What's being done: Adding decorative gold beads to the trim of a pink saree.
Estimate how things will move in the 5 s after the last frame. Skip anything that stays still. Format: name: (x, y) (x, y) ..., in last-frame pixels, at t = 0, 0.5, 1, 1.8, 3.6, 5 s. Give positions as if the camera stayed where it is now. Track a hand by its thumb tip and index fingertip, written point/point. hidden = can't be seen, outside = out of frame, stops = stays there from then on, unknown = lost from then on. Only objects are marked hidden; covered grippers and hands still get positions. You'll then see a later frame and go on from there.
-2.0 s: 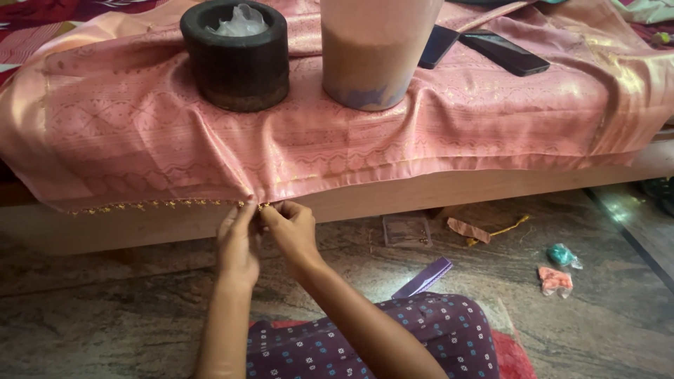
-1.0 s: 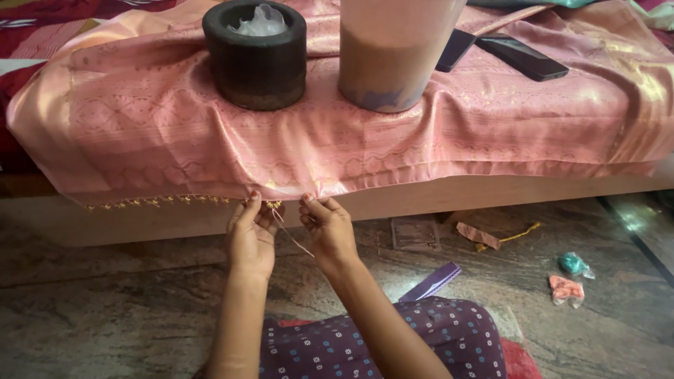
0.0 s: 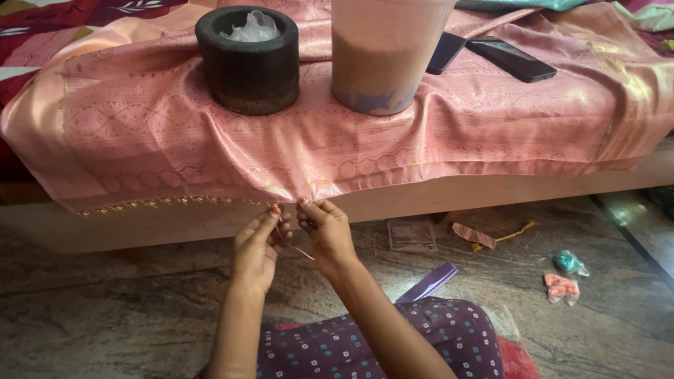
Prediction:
needle with pink thread: (296, 248) (294, 249) (300, 254) (299, 258) (332, 274) (333, 287)
left hand: (273, 214)/(279, 210) (267, 215)/(273, 211) (269, 213)/(274, 208) (270, 213)/(275, 212) (276, 224)/(282, 224) (276, 227)/(279, 229)

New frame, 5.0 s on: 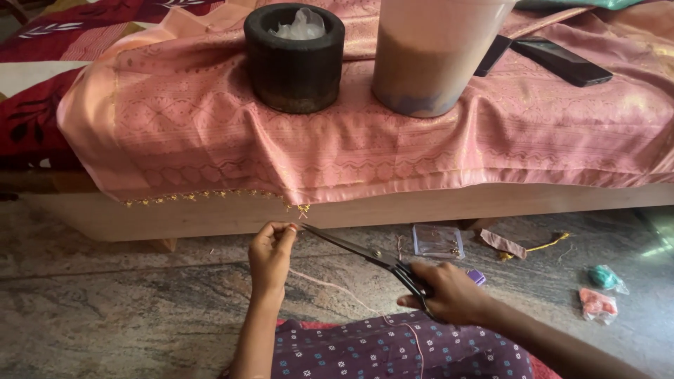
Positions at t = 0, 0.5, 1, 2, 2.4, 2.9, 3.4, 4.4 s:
needle with pink thread: (348, 293) (356, 295) (360, 289) (358, 286) (368, 295) (386, 287) (389, 288) (390, 291)
left hand: (293, 228)/(296, 230) (301, 208)/(303, 214) (305, 208)/(305, 211) (286, 202)/(282, 217) (298, 202)/(295, 216) (306, 201)/(305, 207) (302, 201)/(307, 204) (313, 210)/(313, 214)

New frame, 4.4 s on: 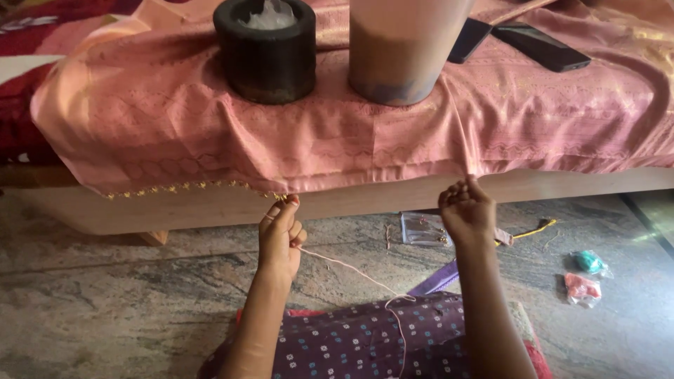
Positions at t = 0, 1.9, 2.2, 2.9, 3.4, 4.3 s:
needle with pink thread: (374, 281) (428, 318) (408, 315) (334, 345) (335, 346) (328, 337)
right hand: (468, 179)/(465, 182) (499, 274)/(503, 272) (481, 282)/(476, 280) (441, 269)/(436, 265) (451, 267)/(448, 262) (444, 262)/(439, 258)

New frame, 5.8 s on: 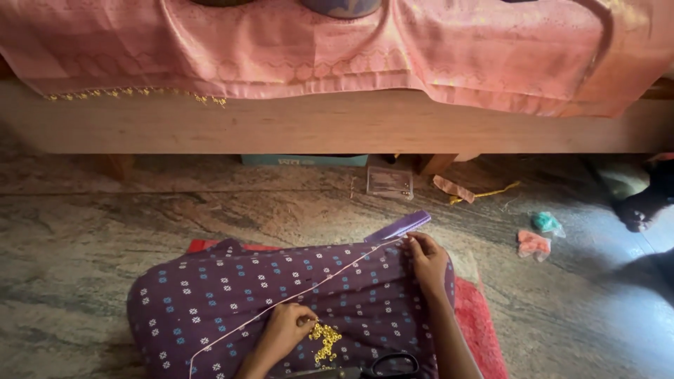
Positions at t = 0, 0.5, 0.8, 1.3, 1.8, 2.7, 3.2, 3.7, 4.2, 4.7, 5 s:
small handful of gold beads: (312, 322) (316, 312) (315, 317) (308, 318) (296, 317) hidden hidden hidden hidden hidden hidden
left hand: (314, 323)/(316, 317) (316, 310)/(319, 308) (313, 309)/(320, 305) (304, 305)/(325, 305) (298, 296)/(305, 306) (308, 317)/(314, 314) (312, 322)/(315, 320) (319, 321)/(317, 320) (316, 334)/(319, 330) (306, 327)/(308, 328) (303, 326)/(309, 329)

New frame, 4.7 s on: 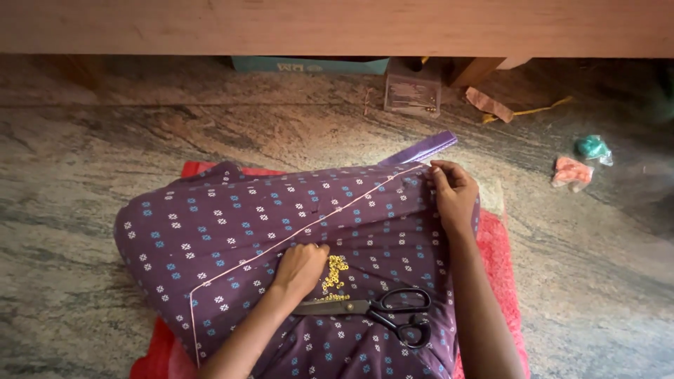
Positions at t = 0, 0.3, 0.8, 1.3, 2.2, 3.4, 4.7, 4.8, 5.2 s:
needle with pink thread: (305, 227) (304, 229) (306, 228) (307, 228) (321, 215) (392, 192) (333, 230) (338, 232) (363, 221)
small handful of gold beads: hidden hidden (305, 247) (305, 244) (262, 185) hidden hidden hidden hidden
left hand: (317, 255)/(318, 256) (314, 254)/(319, 257) (299, 249)/(307, 251) (303, 245)/(310, 244) (261, 188)/(267, 189) (281, 75)/(282, 82) (295, 218)/(288, 223) (295, 219)/(289, 224) (354, 213)/(349, 219)
right hand: (436, 168)/(432, 163) (436, 169)/(432, 163) (436, 167)/(433, 162) (436, 167)/(432, 162) (433, 169)/(431, 165) (435, 180)/(434, 176) (387, 205)/(387, 200) (390, 213)/(389, 200) (373, 222)/(375, 218)

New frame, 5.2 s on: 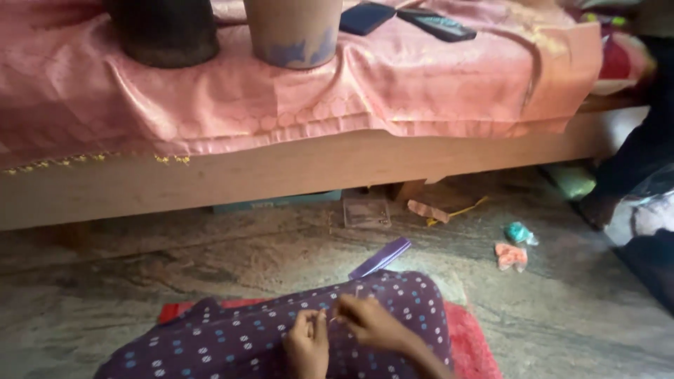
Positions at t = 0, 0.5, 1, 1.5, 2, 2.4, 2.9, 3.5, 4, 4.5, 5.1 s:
needle with pink thread: (332, 319) (309, 334) (328, 325) (316, 295) (263, 290) (255, 305) (252, 307) (254, 307) (248, 340) (254, 314) (259, 305)
left hand: (323, 311)/(319, 319) (283, 309)/(278, 316) (277, 326)/(279, 324) (271, 300)/(269, 301) (223, 273)/(227, 285) (221, 275)/(226, 287) (225, 274)/(240, 280) (227, 270)/(254, 266) (228, 269)/(242, 280) (229, 270)/(240, 285) (228, 271)/(236, 286)
right hand: (340, 319)/(342, 314) (341, 333)/(336, 327) (390, 311)/(385, 307) (412, 252)/(410, 251) (275, 298)/(273, 295) (264, 305)/(261, 298) (262, 304)/(259, 297) (261, 302)/(259, 295) (259, 304)/(259, 297) (260, 304)/(260, 296) (267, 308)/(266, 301)

